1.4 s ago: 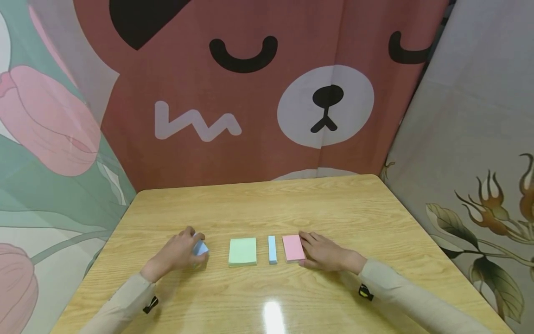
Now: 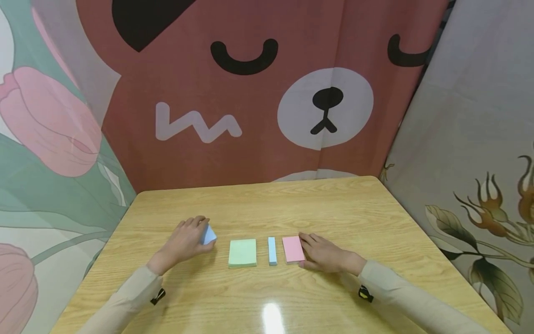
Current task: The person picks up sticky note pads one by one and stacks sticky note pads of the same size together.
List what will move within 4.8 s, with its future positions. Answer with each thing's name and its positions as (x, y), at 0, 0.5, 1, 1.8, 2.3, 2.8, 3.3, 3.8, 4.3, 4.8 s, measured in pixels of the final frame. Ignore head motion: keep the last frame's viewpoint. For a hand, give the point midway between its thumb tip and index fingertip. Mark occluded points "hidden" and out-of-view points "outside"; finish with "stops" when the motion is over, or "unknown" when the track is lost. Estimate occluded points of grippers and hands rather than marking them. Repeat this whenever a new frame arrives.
wide blue sticky note pad: (207, 236) (211, 233) (218, 231) (227, 229) (229, 231) (236, 232) (241, 233) (248, 234) (255, 235) (261, 239)
left hand: (213, 231) (219, 229) (226, 226) (234, 225) (237, 227) (244, 229) (249, 230) (256, 231) (263, 232) (270, 236)

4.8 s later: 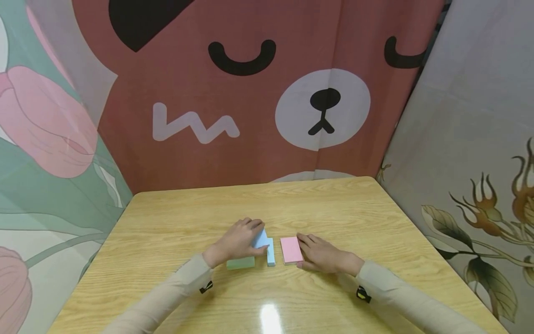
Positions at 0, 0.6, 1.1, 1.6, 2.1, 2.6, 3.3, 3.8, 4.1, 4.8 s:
wide blue sticky note pad: (259, 239) (266, 241) (271, 239) (280, 242) (287, 245) (291, 247) (294, 250) stops
left hand: (268, 236) (275, 238) (280, 236) (289, 238) (297, 244) (301, 247) stops

